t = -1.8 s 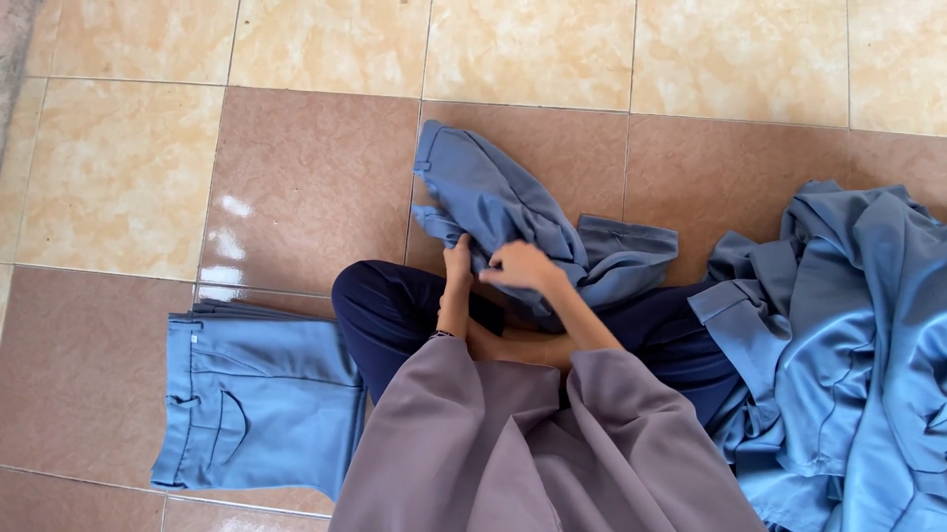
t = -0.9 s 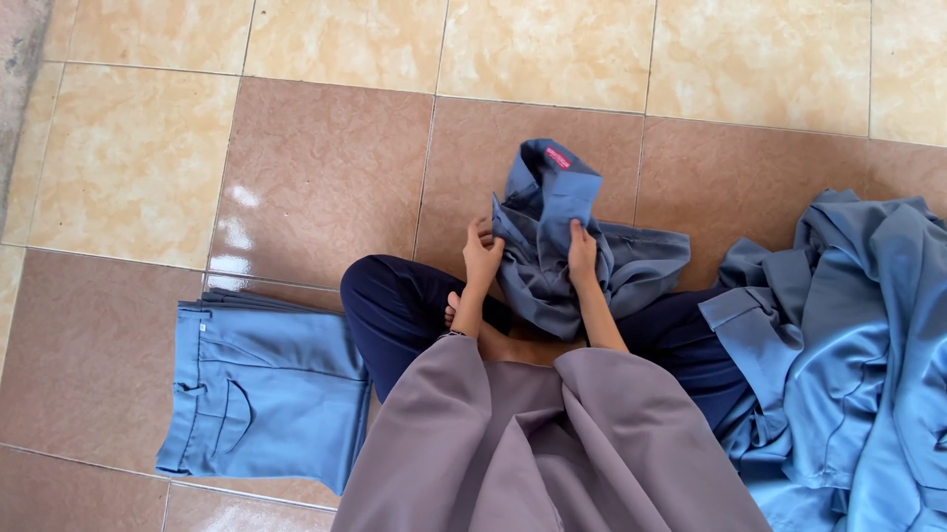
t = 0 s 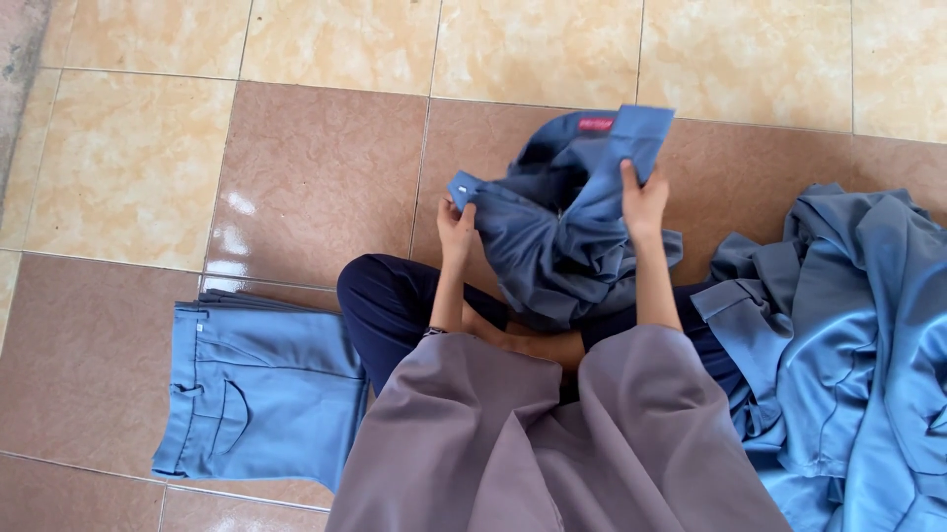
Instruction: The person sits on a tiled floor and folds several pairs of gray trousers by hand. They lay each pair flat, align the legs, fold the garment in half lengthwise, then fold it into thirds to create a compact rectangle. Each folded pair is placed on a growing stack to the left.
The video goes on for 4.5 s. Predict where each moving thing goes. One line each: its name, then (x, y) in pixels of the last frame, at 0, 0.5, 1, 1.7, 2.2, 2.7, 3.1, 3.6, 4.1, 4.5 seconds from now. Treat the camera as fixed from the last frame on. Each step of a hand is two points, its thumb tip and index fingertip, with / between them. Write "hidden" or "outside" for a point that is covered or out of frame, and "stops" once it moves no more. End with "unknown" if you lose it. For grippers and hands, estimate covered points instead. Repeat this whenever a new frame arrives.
blue-gray trousers: (559, 225) (560, 226) (554, 225) (565, 250) (524, 214) (510, 207) (539, 153) (497, 171) (582, 149) (619, 114)
left hand: (469, 208)/(463, 206) (490, 229)/(478, 213) (476, 205)/(429, 197) (465, 155)/(462, 170) (428, 131)/(418, 142) (410, 117)/(399, 127) (380, 128)/(373, 131) (409, 130)/(396, 132) (414, 134)/(397, 143) (359, 149)/(341, 159)
right hand: (628, 160)/(637, 152) (608, 154)/(627, 136) (627, 139)/(629, 167) (489, 200)/(480, 175) (553, 206)/(553, 177) (557, 232)/(553, 217) (663, 165)/(662, 142) (513, 228)/(531, 223) (736, 117)/(742, 91) (650, 173)/(654, 186)

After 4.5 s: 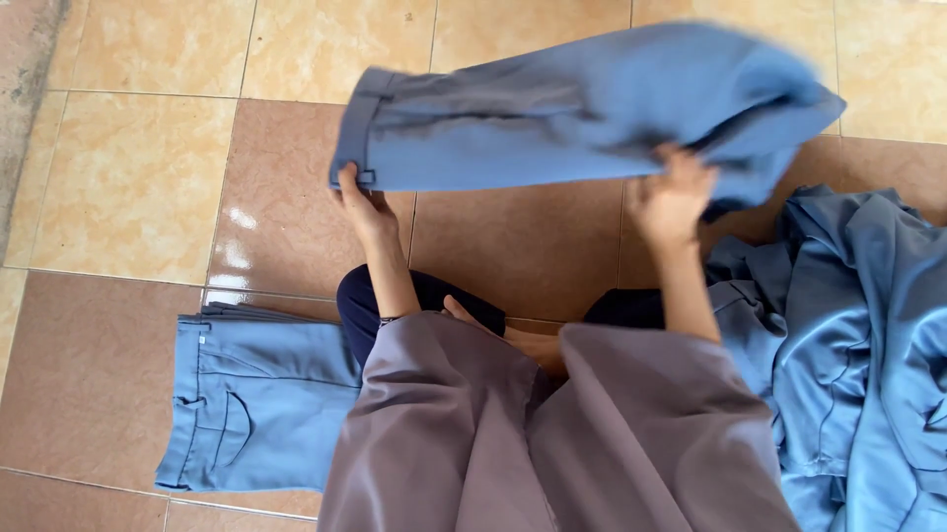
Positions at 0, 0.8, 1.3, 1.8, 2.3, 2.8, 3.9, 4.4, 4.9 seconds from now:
blue-gray trousers: (607, 115) (572, 180) (575, 180) (575, 184) (566, 181) (555, 184) (543, 190) stops
left hand: (354, 158)/(337, 168) (536, 244)/(537, 231) (517, 243)/(512, 231) (531, 242)/(530, 230) (471, 196)/(475, 189) (425, 180)/(428, 163) (409, 188)/(412, 175) (414, 187)/(416, 175) (412, 183)/(404, 177)
right hand: (640, 172)/(645, 185) (571, 216)/(574, 217) (563, 219)/(566, 220) (568, 212)/(571, 210) (576, 244)/(578, 222) (651, 217)/(644, 210) (589, 223)/(585, 217) (558, 256)/(554, 252) (644, 185)/(640, 180)

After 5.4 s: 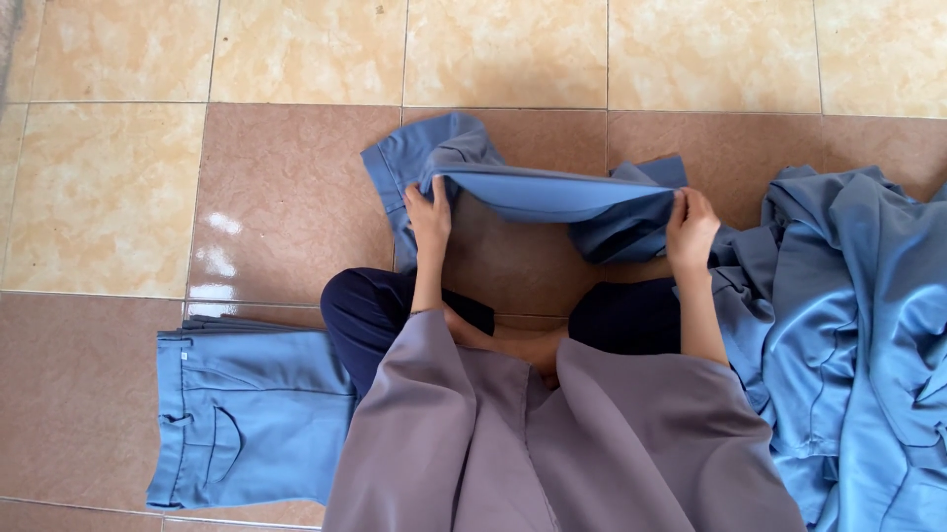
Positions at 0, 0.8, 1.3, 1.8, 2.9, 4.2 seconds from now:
blue-gray trousers: (533, 192) (499, 170) (494, 174) (434, 174) (420, 175) (425, 176)
left hand: (438, 175)/(422, 185) (367, 220)/(365, 213) (478, 243)/(453, 202) (374, 230)/(350, 210) (466, 246)/(445, 202) (468, 246)/(447, 203)
right hand: (680, 190)/(678, 191) (665, 226)/(658, 232) (625, 250)/(658, 204) (600, 249)/(617, 219) (631, 199)/(614, 196) (644, 225)/(659, 205)

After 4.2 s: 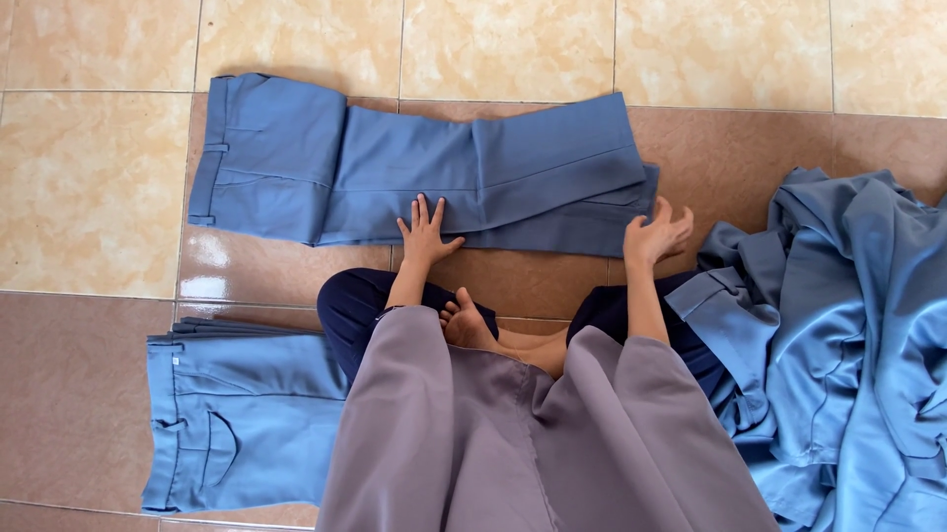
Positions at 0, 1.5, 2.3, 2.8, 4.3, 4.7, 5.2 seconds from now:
blue-gray trousers: (419, 170) (418, 173) (420, 169) (419, 175) (423, 185) (414, 182) (393, 184)
left hand: (463, 242)/(442, 198) (465, 243)/(445, 201) (449, 222)/(444, 221) (458, 245)/(453, 232) (486, 229)/(491, 226) (491, 239)/(487, 229) (394, 223)/(376, 208)
right hand: (642, 222)/(659, 202) (596, 233)/(629, 230) (636, 210)/(649, 197) (637, 221)/(665, 206) (541, 233)/(543, 225) (492, 265)/(494, 256) (551, 228)/(563, 224)

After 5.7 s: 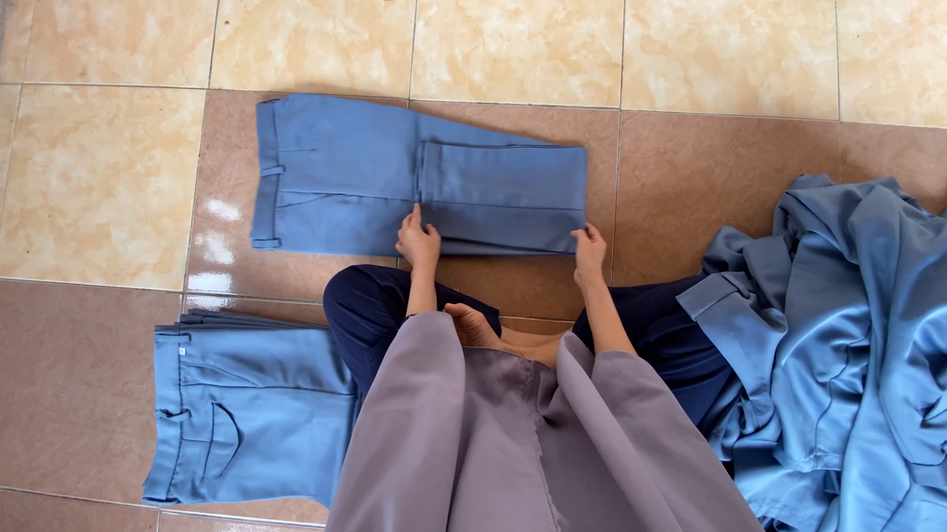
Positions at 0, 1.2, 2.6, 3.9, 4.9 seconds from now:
blue-gray trousers: (417, 180) (490, 177) (538, 186) (492, 187) (514, 180)
left hand: (427, 226)/(415, 204) (473, 225)/(459, 204) (476, 218)/(474, 216) (486, 232)/(487, 246) (476, 246)/(448, 246)
right hand: (575, 232)/(579, 220) (649, 227)/(650, 233) (592, 215)/(585, 191) (556, 243)/(552, 214) (566, 233)/(587, 227)

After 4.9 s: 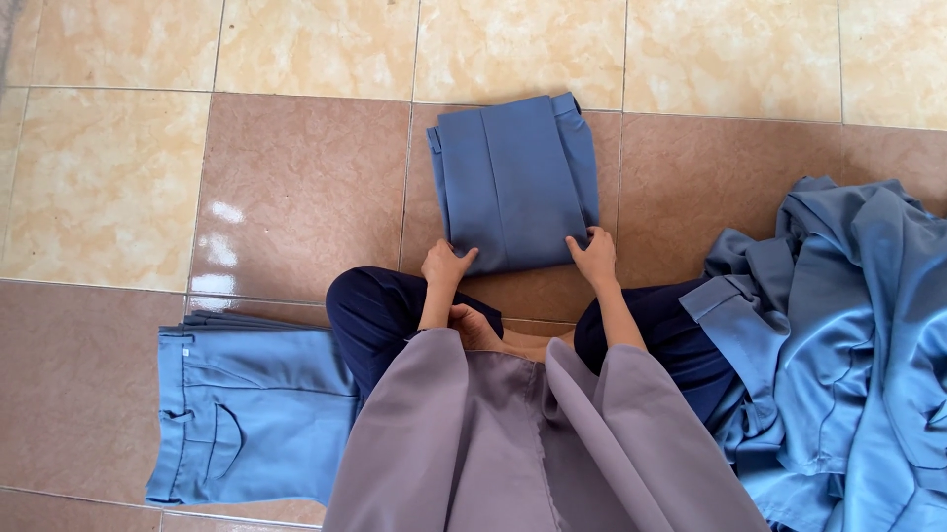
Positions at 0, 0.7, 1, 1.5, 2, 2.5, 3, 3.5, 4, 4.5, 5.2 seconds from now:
blue-gray trousers: (515, 183) (515, 187) (516, 189) (517, 177) (519, 182) (517, 182) (516, 185) (529, 185) (594, 169) (548, 189) (538, 189)
left hand: (477, 249)/(449, 250) (488, 255)/(469, 240) (483, 254)/(452, 237) (479, 223)/(452, 208) (481, 241)/(454, 228) (468, 232)/(452, 224) (459, 234)/(433, 215) (537, 217)/(505, 202) (519, 220)/(517, 195) (490, 234)/(467, 221) (474, 232)/(456, 231)
right hand: (567, 237)/(588, 230) (555, 247)/(569, 235) (551, 259)/(566, 241) (550, 240)/(562, 241) (557, 253)/(573, 259) (556, 246)/(566, 252) (569, 245)/(599, 233) (573, 234)/(590, 203) (502, 211)/(502, 193) (541, 236)/(545, 218) (595, 230)/(606, 231)

